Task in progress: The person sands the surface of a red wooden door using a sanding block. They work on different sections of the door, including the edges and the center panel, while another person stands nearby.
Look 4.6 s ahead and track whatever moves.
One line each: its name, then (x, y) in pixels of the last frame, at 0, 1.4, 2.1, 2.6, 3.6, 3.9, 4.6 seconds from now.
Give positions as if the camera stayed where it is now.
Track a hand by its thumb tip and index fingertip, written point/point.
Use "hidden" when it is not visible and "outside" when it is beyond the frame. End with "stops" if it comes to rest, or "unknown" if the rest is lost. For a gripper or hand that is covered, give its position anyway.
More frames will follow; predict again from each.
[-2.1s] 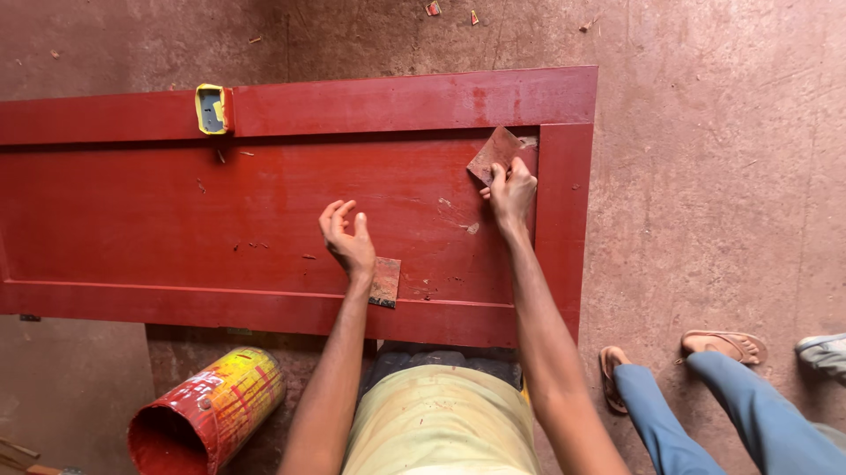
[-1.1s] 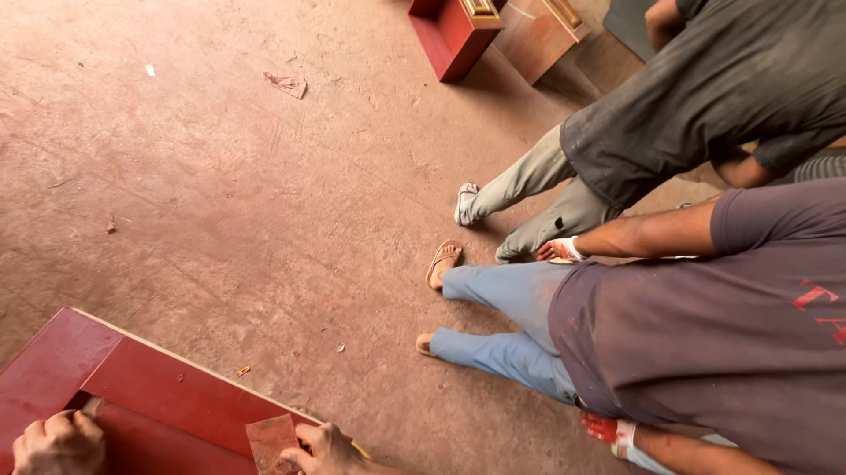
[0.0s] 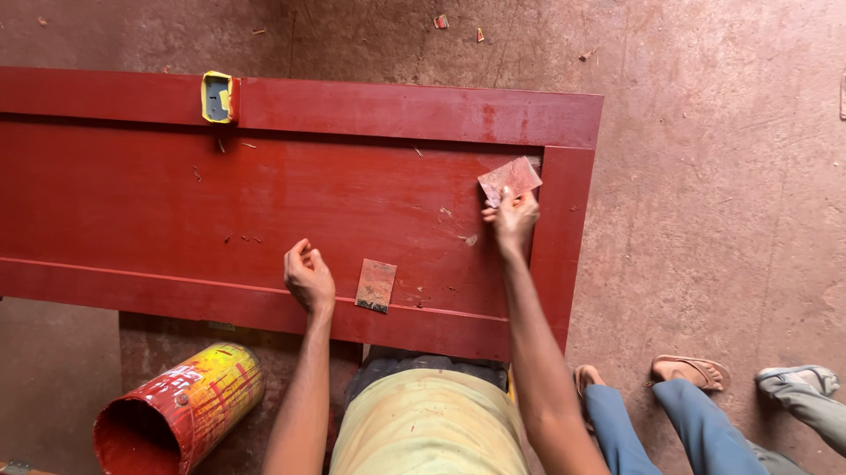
flat metal putty scraper, red-stained: (509, 182) (510, 187) (498, 175) (485, 187) (543, 281) (539, 236) (541, 265)
left hand: (312, 251)/(305, 242) (345, 245)/(341, 235) (365, 244)/(364, 234) (382, 240)/(381, 231) (490, 140)/(490, 143) (463, 154)/(457, 151) (483, 144)/(486, 145)
right hand: (511, 188)/(508, 195) (509, 190)/(504, 198) (510, 184)/(505, 187) (502, 191)/(501, 191) (545, 291)/(540, 294) (542, 246)/(535, 255) (543, 274)/(539, 281)

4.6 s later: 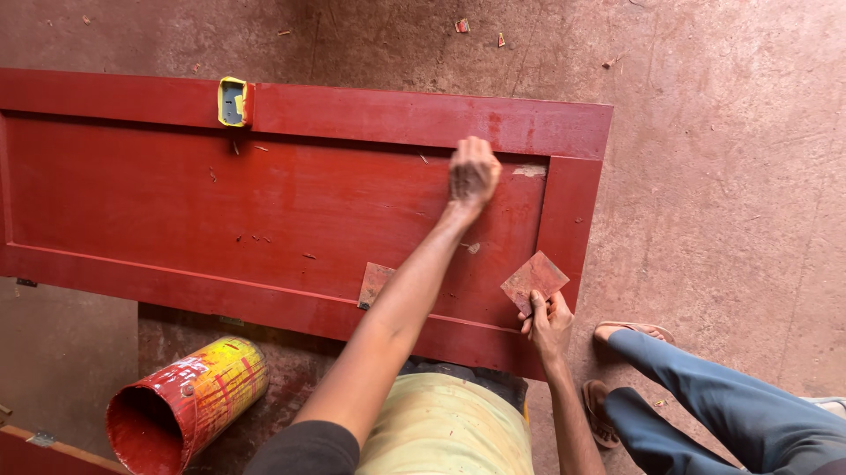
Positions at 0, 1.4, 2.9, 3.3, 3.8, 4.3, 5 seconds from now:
flat metal putty scraper, red-stained: (534, 282) (472, 321) (437, 383) (446, 393) (344, 434) (355, 403) (551, 318)
flat metal putty scraper with black-crusted edge: (375, 285) (367, 321) hidden hidden outside (309, 406) (497, 187)
left hand: (482, 154)/(485, 156) (363, 335)/(355, 330) outside outside outside (296, 447)/(304, 421) (474, 201)/(497, 196)
right hand: (535, 292)/(530, 298) (476, 327)/(486, 332) (441, 383)/(433, 374) (447, 391)/(440, 383) (349, 433)/(345, 431) (356, 406)/(348, 382) (557, 322)/(553, 292)

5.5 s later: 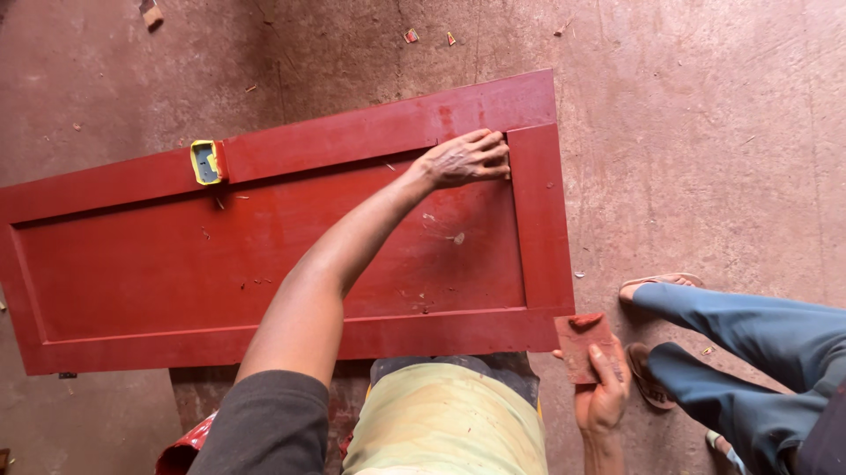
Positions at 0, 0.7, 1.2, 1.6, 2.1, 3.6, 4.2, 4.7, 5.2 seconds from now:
flat metal putty scraper, red-stained: (586, 347) (579, 330) (555, 314) (531, 317) (536, 317) (538, 318) (536, 316) (534, 314) (505, 293)
flat metal putty scraper with black-crusted edge: hidden hidden hidden hidden (380, 230) (413, 237) (382, 228) (398, 223) (422, 296)
left hand: (487, 169)/(505, 167) (431, 178)/(448, 175) (425, 223)/(446, 220) (440, 236)/(453, 232) (381, 232)/(383, 223) (425, 239)/(418, 231) (383, 226)/(380, 224) (398, 224)/(397, 223) (415, 300)/(420, 298)
right hand: (596, 347)/(591, 324) (586, 330)/(583, 310) (562, 314)/(558, 293) (539, 318)/(534, 297) (543, 318)/(537, 299) (543, 316)/(537, 297) (542, 315)/(535, 297) (538, 315)/(532, 295) (511, 292)/(508, 274)

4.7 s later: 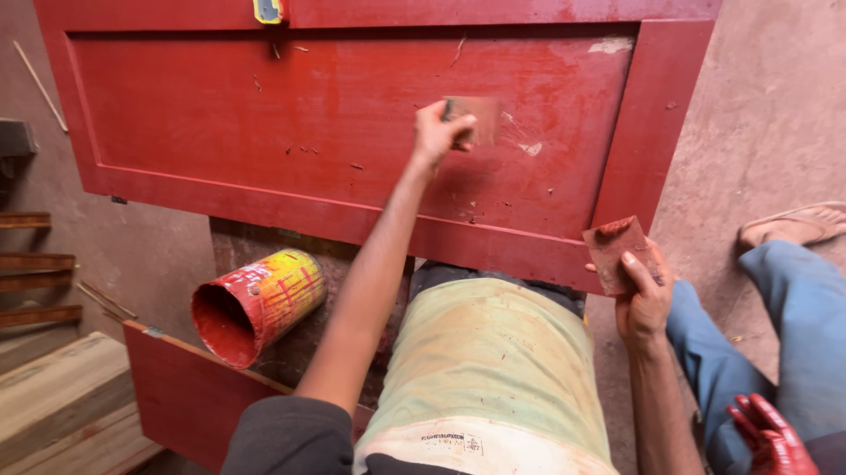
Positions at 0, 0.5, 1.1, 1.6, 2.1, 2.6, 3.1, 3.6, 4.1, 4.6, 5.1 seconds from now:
flat metal putty scraper, red-stained: (621, 255) (591, 225) (500, 217) (517, 124) (521, 125) (518, 127) (509, 134) (528, 154) (521, 152) (504, 136) (519, 150)
flat metal putty scraper with black-crusted edge: (471, 121) (488, 213) (447, 210) (400, 203) (414, 199) (404, 197) (399, 190) (375, 183) (394, 183) (382, 175) (392, 178)
left hand: (471, 123)/(470, 121) (480, 216)/(484, 214) (437, 210)/(451, 191) (393, 202)/(405, 187) (407, 199)/(415, 189) (397, 195)/(411, 181) (390, 190)/(405, 170) (369, 182)/(381, 161) (386, 183)/(396, 170) (377, 177)/(390, 155) (385, 177)/(399, 158)
right hand: (628, 257)/(624, 233) (601, 225)/(599, 203) (514, 227)/(511, 207) (519, 122)/(532, 110) (521, 118)/(533, 106) (524, 132)/(525, 127) (514, 136)/(522, 126) (527, 158)/(535, 157) (522, 155)/(531, 155) (510, 140)/(518, 136) (519, 154)/(527, 155)

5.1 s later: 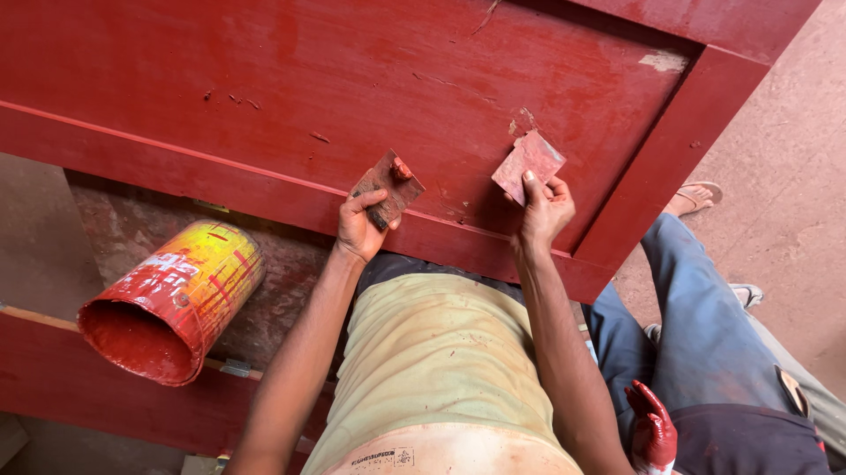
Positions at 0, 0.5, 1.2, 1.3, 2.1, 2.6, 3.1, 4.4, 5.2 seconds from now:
flat metal putty scraper, red-stained: (529, 166) (507, 147) (575, 161) (512, 145) hidden hidden hidden hidden (619, 282)
flat metal putty scraper with black-crusted edge: (387, 190) (389, 186) (374, 190) (371, 188) (408, 193) (404, 192) (400, 184) (397, 178) (626, 267)
left hand: (381, 192)/(393, 161) (381, 187)/(393, 162) (368, 190)/(380, 155) (365, 191)/(376, 153) (400, 196)/(414, 168) (396, 194)/(410, 161) (391, 188)/(404, 153) (390, 185)/(402, 146) (608, 287)/(625, 263)
right hand: (530, 173)/(535, 174) (514, 156)/(519, 152) (564, 158)/(573, 165) (508, 159)/(516, 160) (673, 239)/(690, 229) (500, 196)/(498, 188) (457, 210)/(457, 201) (680, 223)/(696, 208) (629, 280)/(617, 256)

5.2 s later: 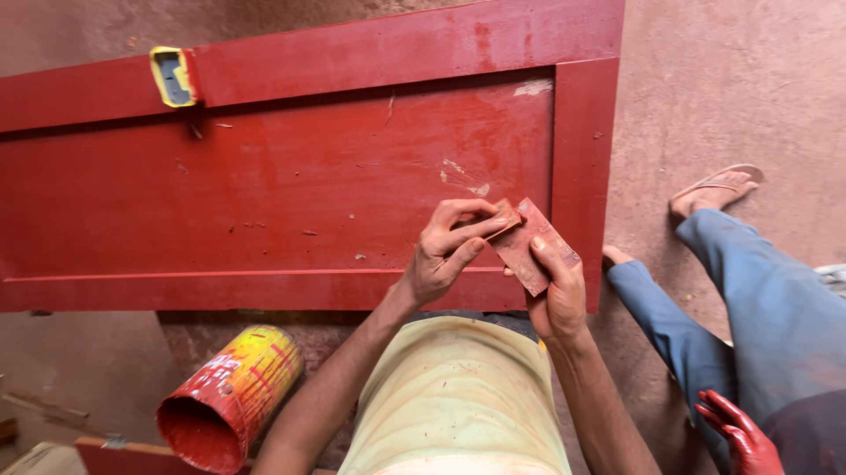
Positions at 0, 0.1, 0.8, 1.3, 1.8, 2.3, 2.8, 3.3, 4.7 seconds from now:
flat metal putty scraper, red-stained: (534, 245) (535, 247) (609, 260) (609, 262) (616, 267) (617, 271) (622, 266) (620, 266) (610, 237)
flat metal putty scraper with black-crusted edge: (494, 219) (477, 215) (452, 162) (465, 161) (433, 185) (480, 190) (468, 174) (454, 202) (460, 150)
left hand: (480, 238)/(499, 218) (480, 238)/(491, 215) (474, 190)/(460, 155) (469, 165)/(471, 161) (429, 188)/(442, 182) (481, 202)/(495, 177) (467, 182)/(474, 173) (444, 199)/(462, 179) (464, 150)/(472, 130)
right hand: (538, 240)/(525, 224) (542, 244)/(530, 229) (614, 256)/(608, 243) (612, 259)/(608, 245) (621, 264)/(618, 248) (619, 268)/(614, 253) (623, 264)/(620, 250) (625, 266)/(620, 253) (632, 227)/(633, 198)

